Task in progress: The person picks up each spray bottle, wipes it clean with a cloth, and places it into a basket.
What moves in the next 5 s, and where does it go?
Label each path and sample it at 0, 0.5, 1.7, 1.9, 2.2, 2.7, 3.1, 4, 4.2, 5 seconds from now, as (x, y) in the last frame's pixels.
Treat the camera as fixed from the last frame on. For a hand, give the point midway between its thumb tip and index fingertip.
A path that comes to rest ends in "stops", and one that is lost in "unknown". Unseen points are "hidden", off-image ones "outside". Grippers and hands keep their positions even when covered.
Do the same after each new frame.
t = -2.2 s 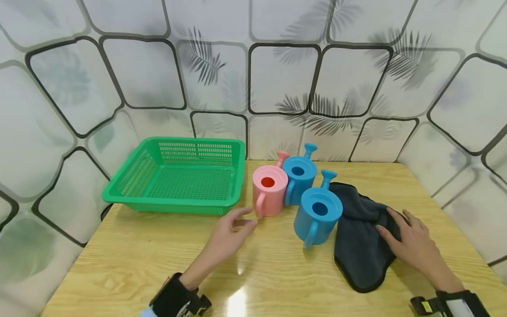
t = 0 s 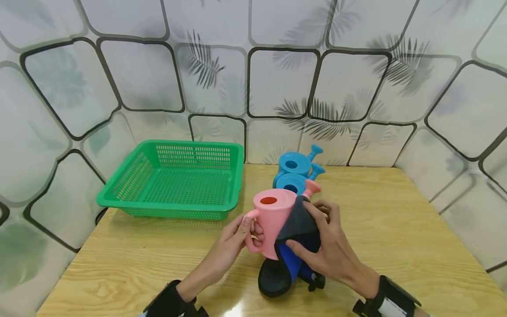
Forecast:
pink watering can: (273, 220) (272, 225) (270, 227) (277, 222) (276, 220) (269, 221) (270, 227) (264, 233) (263, 232) (257, 219)
dark grey and blue cloth: (291, 251) (351, 197) (294, 234) (297, 249) (309, 245) (308, 246) (294, 251) (293, 241) (291, 243) (298, 250)
left hand: (256, 222) (251, 222) (256, 223) (257, 223) (251, 220) (241, 216) (242, 224) (237, 227) (235, 225) (223, 214)
right hand: (297, 221) (352, 185) (281, 233) (278, 248) (273, 261) (273, 263) (277, 247) (282, 237) (281, 240) (275, 259)

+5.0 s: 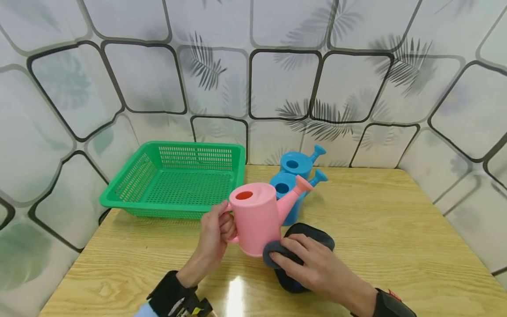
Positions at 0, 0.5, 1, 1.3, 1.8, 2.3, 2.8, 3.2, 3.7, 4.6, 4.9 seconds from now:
pink watering can: (257, 220) (257, 221) (259, 226) (261, 229) (260, 227) (253, 221) (261, 230) (263, 232) (263, 229) (268, 234) (269, 234)
dark grey and blue cloth: (299, 251) (298, 254) (294, 252) (297, 246) (297, 248) (294, 259) (311, 230) (307, 232) (299, 237) (312, 227) (316, 220)
left hand: (224, 215) (224, 217) (228, 224) (231, 228) (230, 227) (220, 220) (227, 225) (229, 227) (229, 224) (231, 228) (232, 227)
right hand: (276, 260) (281, 255) (283, 245) (291, 231) (289, 230) (286, 241) (310, 212) (304, 213) (294, 226) (311, 210) (318, 203)

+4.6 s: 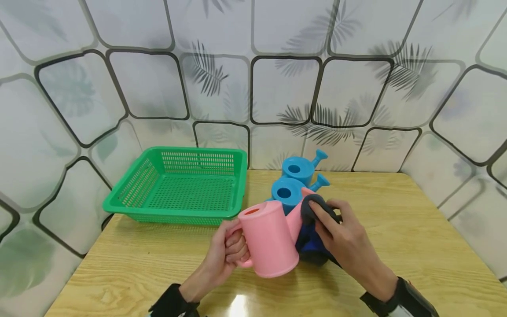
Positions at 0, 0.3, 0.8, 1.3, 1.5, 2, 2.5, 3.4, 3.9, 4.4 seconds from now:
pink watering can: (269, 239) (271, 238) (270, 229) (261, 209) (259, 206) (260, 204) (260, 204) (259, 210) (257, 211) (258, 207)
dark grey and blue cloth: (314, 231) (318, 224) (308, 231) (303, 230) (300, 232) (287, 246) (289, 248) (300, 235) (295, 238) (287, 246)
left hand: (233, 232) (234, 231) (236, 228) (228, 217) (229, 215) (230, 214) (229, 213) (226, 219) stops
right hand: (312, 214) (319, 207) (306, 218) (306, 218) (302, 223) (282, 245) (281, 246) (303, 220) (297, 227) (283, 242)

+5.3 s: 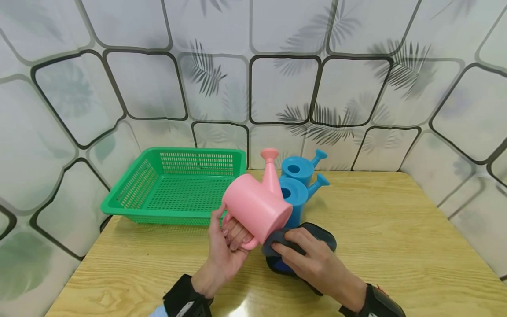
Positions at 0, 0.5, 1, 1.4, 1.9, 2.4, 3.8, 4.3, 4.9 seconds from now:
pink watering can: (257, 208) (256, 210) (256, 212) (255, 211) (257, 211) (258, 211) (264, 220) (268, 235) (278, 238)
dark grey and blue cloth: (292, 247) (290, 244) (296, 239) (294, 240) (297, 228) (297, 232) (308, 245) (347, 202) (304, 220)
left hand: (225, 217) (224, 220) (224, 221) (224, 221) (225, 221) (225, 222) (230, 227) (246, 248) (261, 248)
right hand: (276, 251) (288, 235) (298, 225) (295, 225) (297, 227) (291, 232) (309, 233) (357, 184) (291, 226)

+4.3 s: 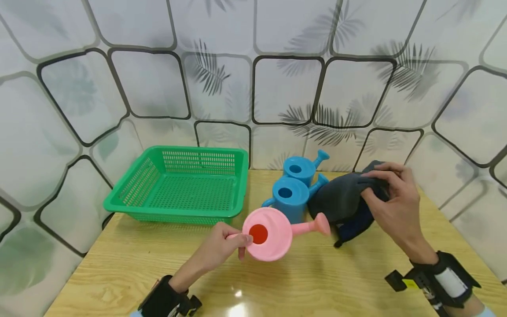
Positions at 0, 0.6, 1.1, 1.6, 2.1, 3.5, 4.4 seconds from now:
pink watering can: (269, 234) (279, 237) (286, 244) (279, 240) (273, 236) (280, 245) (272, 244)
dark grey and blue cloth: (349, 203) (305, 220) (303, 215) (319, 218) (312, 227) (309, 222) (312, 233)
left hand: (247, 247) (262, 248) (269, 251) (265, 248) (258, 244) (261, 252) (256, 251)
right hand: (359, 185) (293, 226) (295, 230) (298, 246) (292, 266) (300, 239) (299, 269)

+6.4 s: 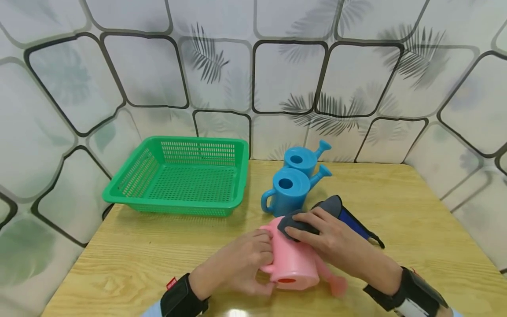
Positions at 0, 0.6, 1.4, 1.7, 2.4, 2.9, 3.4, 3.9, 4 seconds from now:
pink watering can: (292, 255) (282, 244) (285, 250) (287, 251) (281, 240) (279, 232) (279, 235) (284, 239) (283, 238)
dark grey and blue cloth: (321, 218) (322, 227) (313, 224) (308, 222) (314, 225) (316, 231) (313, 223) (300, 213) (300, 214)
left hand: (270, 277) (265, 267) (263, 271) (266, 274) (262, 263) (260, 255) (259, 257) stops
right hand: (295, 242) (293, 258) (294, 240) (297, 225) (293, 246) (288, 266) (291, 245) (296, 220) (296, 224)

